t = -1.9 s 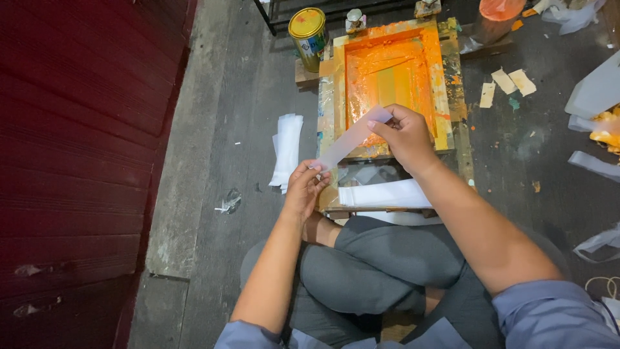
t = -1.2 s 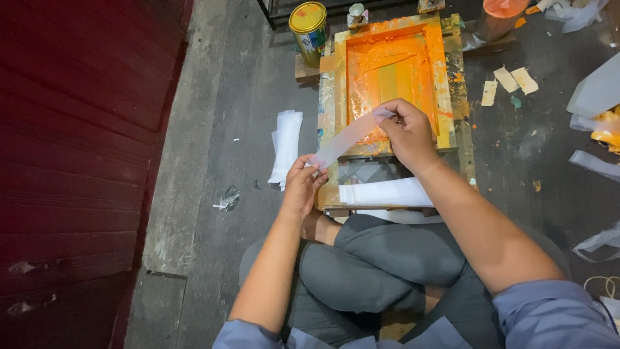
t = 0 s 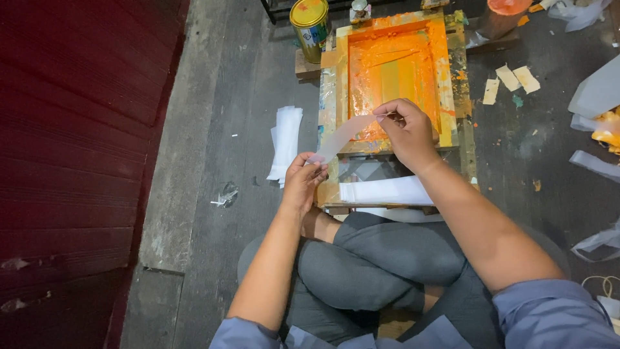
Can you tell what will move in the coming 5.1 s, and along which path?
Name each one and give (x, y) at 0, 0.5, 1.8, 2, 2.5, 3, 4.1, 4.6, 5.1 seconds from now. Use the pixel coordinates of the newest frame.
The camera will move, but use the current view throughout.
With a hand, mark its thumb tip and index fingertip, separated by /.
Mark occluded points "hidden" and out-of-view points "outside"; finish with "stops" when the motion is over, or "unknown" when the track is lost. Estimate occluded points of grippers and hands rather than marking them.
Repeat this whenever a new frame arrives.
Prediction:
translucent plastic strip: (344, 134) (345, 133) (343, 135) (344, 135) (344, 135) (349, 133) (355, 133) (319, 130) (270, 123)
left hand: (317, 163)/(314, 156) (317, 164)/(314, 156) (318, 162)/(313, 158) (318, 163)/(312, 158) (318, 162)/(312, 158) (317, 162)/(312, 159) (321, 160)/(321, 148) (285, 163)/(287, 150) (262, 154)/(262, 145)
right hand: (381, 118)/(376, 115) (381, 119)/(377, 116) (384, 118)/(378, 115) (383, 121)/(378, 116) (383, 123)/(377, 114) (382, 123)/(379, 114) (398, 112)/(388, 97) (358, 102)/(349, 91) (277, 96)/(275, 89)

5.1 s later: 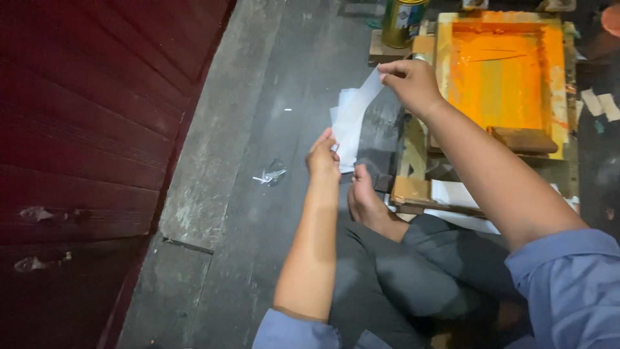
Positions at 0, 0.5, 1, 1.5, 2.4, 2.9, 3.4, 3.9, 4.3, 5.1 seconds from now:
translucent plastic strip: (356, 109) (345, 115) (349, 115) (350, 125) hidden hidden hidden hidden hidden hidden
translucent plastic strip: hidden hidden hidden hidden hidden hidden hidden hidden (520, 188) (513, 151)
left hand: (332, 141)/(329, 130) (347, 136)/(332, 135) (352, 138)/(331, 144) (350, 146)/(326, 144) (484, 216)/(488, 187) (489, 218)/(490, 196) (488, 216)/(488, 196) (485, 207)/(492, 198) (489, 193)/(495, 186) (447, 171)/(439, 153)
right hand: (385, 79)/(381, 69) (347, 98)/(348, 86) (352, 118)/(347, 95) (391, 145)/(378, 123) (507, 200)/(496, 170) (509, 208)/(500, 188) (509, 211)/(501, 193) (511, 213)/(501, 191) (560, 185)/(547, 184) (572, 137)/(566, 132)

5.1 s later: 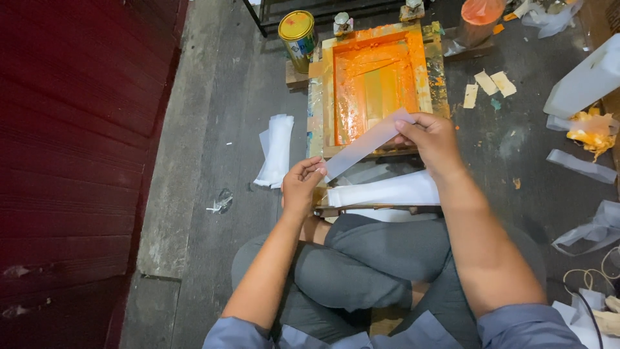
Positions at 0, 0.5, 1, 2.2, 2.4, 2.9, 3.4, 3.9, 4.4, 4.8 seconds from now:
left hand: (325, 171)/(319, 157) (326, 180)/(318, 169) (328, 179)/(321, 169) (329, 177)/(322, 167) (330, 180)/(322, 165) (329, 178)/(324, 168) (324, 176)/(322, 170) (326, 180)/(326, 168) stops
right hand: (399, 124)/(398, 122) (364, 147)/(368, 143) (342, 169)/(341, 159) (396, 123)/(401, 116) (397, 124)/(401, 114) (398, 125)/(399, 119) (397, 126)/(396, 120) (398, 121)/(400, 115) (393, 125)/(408, 100) (382, 132)/(395, 109)

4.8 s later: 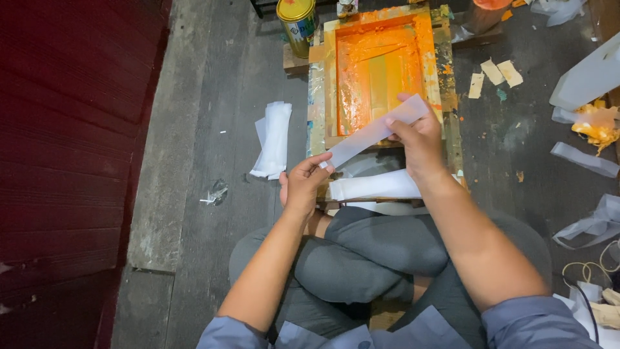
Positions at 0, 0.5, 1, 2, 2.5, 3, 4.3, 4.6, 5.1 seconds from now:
translucent plastic strip: (374, 132) (373, 131) (375, 131) (366, 139) (364, 137) (364, 136) (339, 169) (339, 167) (358, 135)
wooden printing screen with orange ink: (381, 76) (381, 76) (381, 76) (381, 76) (381, 76) (381, 76) (381, 76) (383, 69) (378, 52)
wooden squeegee: (400, 130) (400, 130) hidden hidden hidden hidden (396, 127) (397, 117) (393, 74)
left hand: (331, 171)/(327, 155) (335, 170)/(329, 152) (335, 170)/(329, 153) (323, 166)/(319, 149) (318, 167)/(314, 151) (316, 166)/(313, 150) (303, 174)/(302, 164) (304, 173)/(304, 163) (335, 177)/(334, 154)
right hand: (387, 121)/(401, 97) (358, 147)/(363, 124) (379, 131)/(384, 111) (394, 118)/(401, 99) (394, 117)/(404, 99) (405, 107)/(404, 92) (385, 145)/(381, 124) (387, 134)/(383, 114) (390, 101)/(387, 66)

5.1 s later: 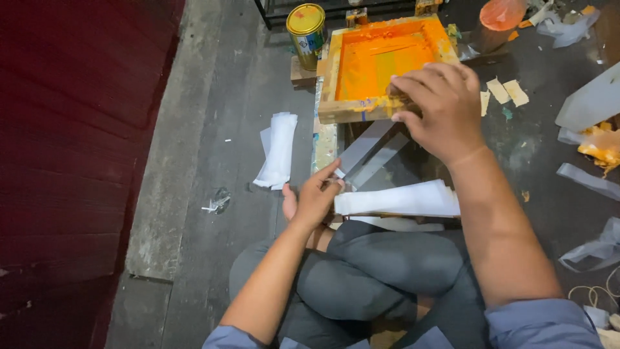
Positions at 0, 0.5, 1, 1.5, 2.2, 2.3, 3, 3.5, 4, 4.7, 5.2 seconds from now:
translucent plastic strip: (364, 145) (379, 134) (381, 131) (387, 128) (392, 144) (392, 144) hidden hidden hidden hidden hidden
wooden printing screen with orange ink: (387, 67) (392, 59) (391, 60) (393, 59) (390, 72) (388, 76) (389, 91) stops
wooden squeegee: (409, 89) (408, 76) (409, 75) (410, 74) (409, 99) (407, 108) (403, 136) (409, 107) (390, 115) (394, 99) (395, 134)
left hand: (340, 186)/(339, 163) (375, 177)/(358, 156) (394, 182)/(376, 158) (405, 175)/(388, 148) (351, 204)/(347, 184) (340, 190)/(336, 182) (320, 167)/(323, 174) stops
right hand: (397, 114)/(396, 81) (397, 97)/(401, 65) (393, 102)/(399, 76) (395, 102)/(399, 77) (396, 121)/(395, 95) (396, 132)/(394, 105) (399, 157)/(392, 136) (409, 109)/(403, 96) (381, 118)/(376, 111) (393, 105)/(382, 95) (389, 135)/(379, 129)

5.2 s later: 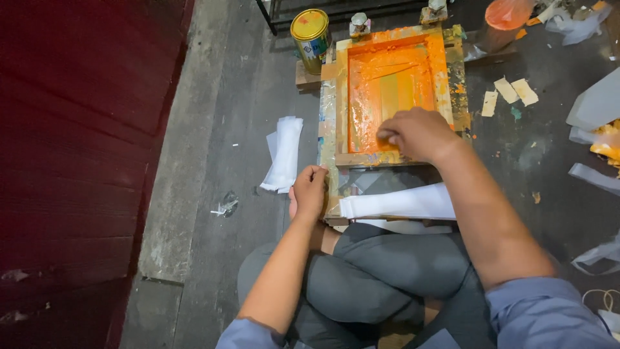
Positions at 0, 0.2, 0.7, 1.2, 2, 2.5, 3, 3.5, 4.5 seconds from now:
wooden squeegee: (398, 137) (398, 141) (400, 117) (399, 142) (399, 122) (397, 142) (397, 113) (401, 118) (393, 122)
right hand: (392, 138)/(383, 132) (391, 143)/(382, 138) (395, 123)/(384, 115) (392, 144)/(382, 137) (395, 128)/(385, 122) (390, 145)/(383, 140) (396, 118)/(386, 108) (398, 125)/(387, 117) (387, 127)/(381, 118)

